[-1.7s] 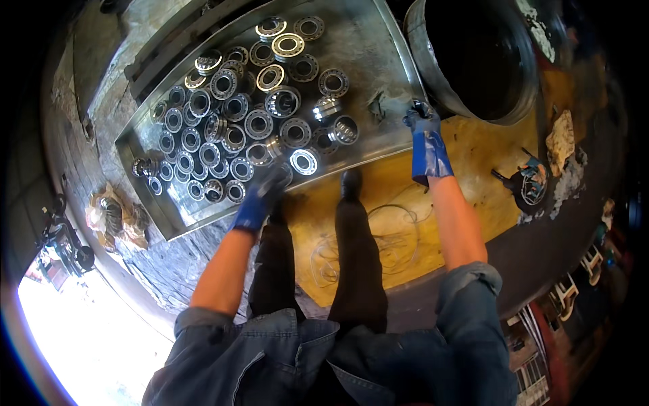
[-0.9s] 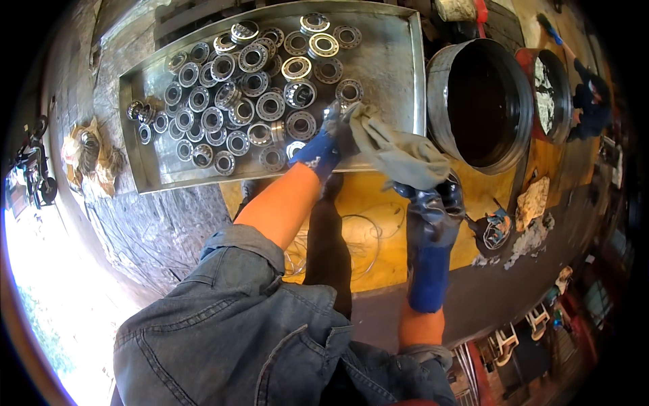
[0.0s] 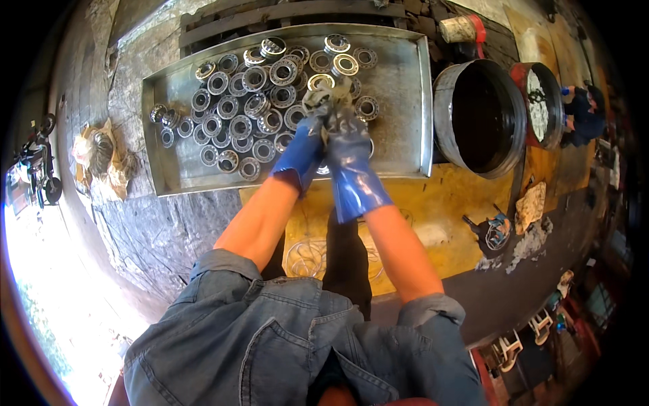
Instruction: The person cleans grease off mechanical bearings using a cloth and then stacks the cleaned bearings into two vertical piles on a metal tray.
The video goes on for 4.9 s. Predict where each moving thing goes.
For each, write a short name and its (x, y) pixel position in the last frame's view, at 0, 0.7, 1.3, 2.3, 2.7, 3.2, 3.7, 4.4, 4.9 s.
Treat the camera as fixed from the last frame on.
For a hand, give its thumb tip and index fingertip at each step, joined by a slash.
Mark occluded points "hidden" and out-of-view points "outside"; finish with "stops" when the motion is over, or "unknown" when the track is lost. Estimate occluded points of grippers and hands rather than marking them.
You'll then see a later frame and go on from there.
grey-green cloth rag: (327, 98) (311, 112) (316, 107) (293, 110) (330, 87) (341, 95) (330, 108) (311, 111) (302, 99)
left hand: (331, 120)/(343, 118) (316, 134)/(324, 135) (297, 126)/(322, 123) (298, 147)/(301, 125) (301, 101)/(333, 100) (331, 113)/(330, 88) (336, 140)/(344, 140) (334, 116)/(350, 117) (334, 92)/(345, 101)
right hand: (329, 137)/(334, 119) (324, 118)/(324, 120) (307, 100)/(308, 85) (283, 128)/(288, 108) (352, 90)/(339, 86) (349, 128)/(350, 113) (355, 126)/(356, 109) (337, 108)/(331, 93) (357, 107)/(345, 99)

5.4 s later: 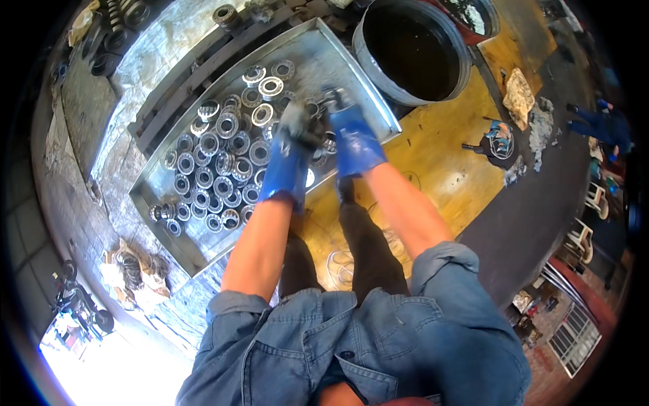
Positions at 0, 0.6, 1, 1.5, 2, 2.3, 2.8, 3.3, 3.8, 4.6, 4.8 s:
grey-green cloth rag: (296, 117) (344, 96) (344, 96) (344, 96) (344, 96) hidden hidden hidden hidden hidden hidden
steel roller bearing: (173, 227) (173, 227) (173, 227) (173, 227) (173, 227) (173, 227) (173, 227) (173, 227) (173, 227) (175, 222) (187, 225)
steel roller bearing: (214, 222) (214, 222) (214, 222) (214, 222) (214, 222) (214, 222) (214, 222) (214, 222) (214, 222) (219, 209) (215, 218)
left hand: (296, 120)/(305, 109) (257, 111)/(262, 97) (174, 275)/(180, 273) (180, 345)/(182, 340) (196, 275)/(195, 269) (285, 278)/(285, 277) (323, 330)/(324, 329) (300, 302)/(300, 298) (186, 232)/(175, 229) (183, 219)/(175, 215) (187, 225)/(183, 220)
right hand: (329, 99)/(325, 93) (435, 184)/(435, 180) (456, 221)/(456, 218) (395, 183)/(397, 177) (262, 217)/(264, 210) (259, 247)/(259, 245) (304, 312)/(305, 309) (296, 281)/(294, 276) (226, 228)/(219, 218) (225, 215)/(224, 211) (215, 219)/(212, 214)

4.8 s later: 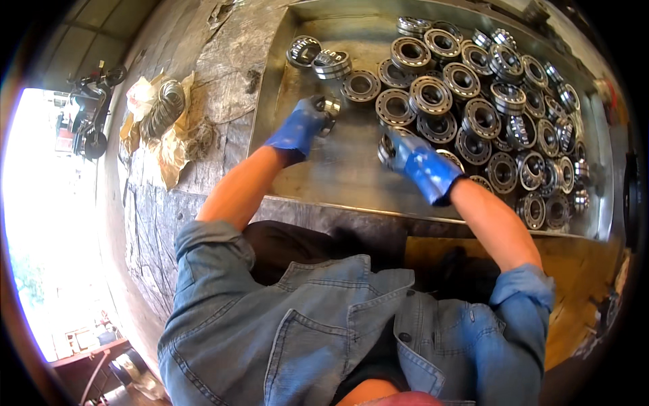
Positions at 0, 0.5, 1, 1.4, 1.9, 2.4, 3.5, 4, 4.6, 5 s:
steel roller bearing: (327, 115) (351, 139) (351, 134) (357, 133) (358, 132) (356, 136) hidden (354, 140) stops
steel roller bearing: (393, 148) (373, 136) (371, 134) (375, 134) (376, 129) (373, 134) (374, 139) stops
steel roller bearing: (396, 107) (396, 107) (392, 105) (392, 104) (396, 126) (390, 133) (391, 138) (389, 145) stops
steel roller bearing: (436, 125) (436, 125) (436, 125) (436, 125) (436, 125) (436, 125) (410, 136) (408, 144) (411, 138) (408, 137)
steel roller bearing: hidden hidden hidden hidden hidden hidden (441, 120) (432, 124) (435, 119) (427, 133)
left hand: (333, 112)/(330, 103) (355, 130)/(364, 134) (374, 143)/(367, 108) (375, 151)/(375, 113) (377, 149)/(370, 109) (372, 147)/(385, 107) (382, 152)/(390, 114) (404, 157)/(414, 118) (404, 157)/(414, 118) (405, 144)/(427, 110)
right hand: (385, 149)/(385, 141) (368, 121)/(365, 119) (398, 125)/(391, 109) (392, 120)/(388, 110) (399, 117)/(389, 115) (404, 111)/(401, 110) (403, 115)/(405, 108) (433, 129)/(428, 102) (430, 105)/(426, 98) (433, 117)/(427, 116)

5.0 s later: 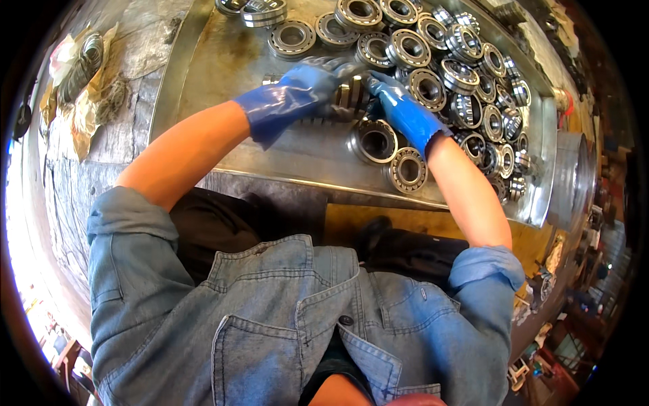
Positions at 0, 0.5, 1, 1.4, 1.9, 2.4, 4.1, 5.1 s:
steel roller bearing: (336, 98) (336, 100) (335, 100) (339, 101) (336, 112) stops
steel roller bearing: (357, 95) (357, 97) (355, 92) (357, 85) (353, 60) stops
steel roller bearing: (374, 140) (375, 136) (374, 134) (389, 129) (399, 132) (400, 131) (417, 129) (391, 129)
left hand: (331, 106)/(362, 71) (348, 108)/(367, 68) (342, 108)/(345, 78) (354, 107)/(362, 72) (402, 135)/(400, 135) (411, 138)/(402, 132) (430, 149)/(430, 141) (391, 125)/(382, 115)
right hand: (367, 80)/(359, 77) (365, 173)/(360, 137) (360, 154)/(360, 138) (379, 130)/(389, 99) (407, 128)/(405, 105) (406, 121)/(409, 116) (434, 120)/(434, 103) (397, 107)/(385, 104)

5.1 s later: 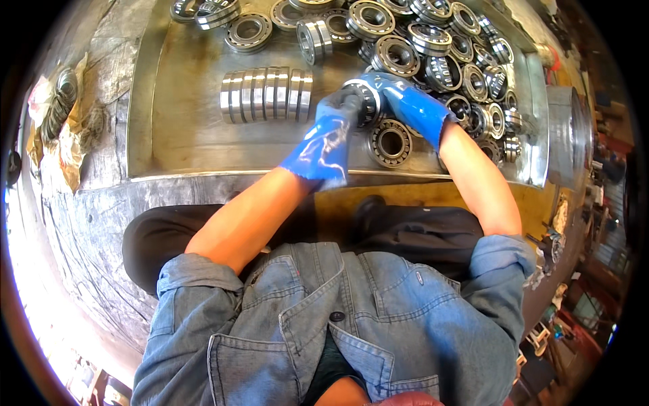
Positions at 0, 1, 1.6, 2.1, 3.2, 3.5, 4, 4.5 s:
steel roller bearing: (361, 103) (356, 106) (357, 105) (369, 90) (382, 83) (384, 85) (383, 91) (390, 89)
left hand: (365, 99)/(356, 91) (354, 96)/(353, 96) (360, 89)/(355, 80) (371, 100)/(373, 84) (331, 41)/(349, 56) (332, 44)/(357, 57) (340, 50)/(348, 74) (349, 40)/(345, 52)
right hand: (367, 80)/(356, 79) (362, 87)/(358, 73) (365, 82)/(357, 73) (406, 58)/(402, 53) (386, 77)/(379, 56) (382, 69)/(381, 62) (372, 89)/(378, 69) (384, 77)/(382, 70)

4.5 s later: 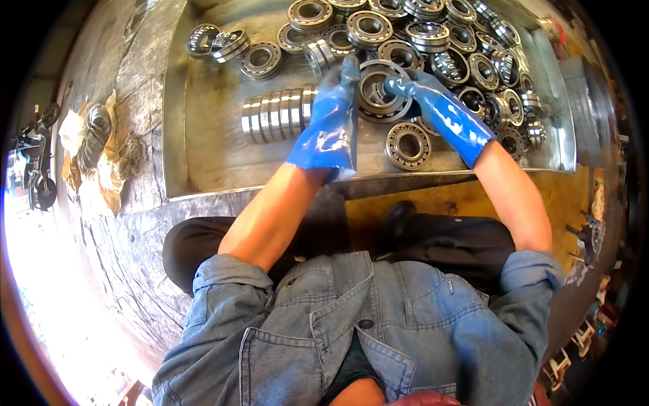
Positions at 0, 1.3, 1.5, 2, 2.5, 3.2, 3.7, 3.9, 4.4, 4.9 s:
steel roller bearing: (320, 58) (320, 58) (320, 58) (321, 58) (308, 68) (268, 64) (273, 66) (268, 64) (269, 67) (270, 70)
steel roller bearing: (382, 91) (334, 100) (334, 100) (334, 111) stops
steel roller bearing: (261, 60) (262, 62) (260, 77) (250, 60) stops
steel roller bearing: (230, 46) (230, 46) (230, 46) (230, 46) (236, 51) (233, 63) (212, 72) (192, 69) (288, 50) (331, 65)
left hand: (347, 53)/(349, 65) (270, 56)/(258, 44) (253, 64)/(262, 64) (241, 38)/(223, 22) (247, 43)/(239, 27) (245, 75)/(240, 51) (209, 61)/(216, 58) (168, 59)/(197, 48) (295, 35)/(313, 32) (305, 42)/(331, 46)
right hand: (387, 82)/(387, 76) (326, 86)/(339, 89) (326, 87)/(338, 89) (321, 64)/(350, 46) (302, 53)/(319, 57) (263, 46)/(269, 59) (285, 52)/(295, 61) (288, 44)/(292, 51) (326, 25)/(311, 30) (335, 54)/(336, 39)

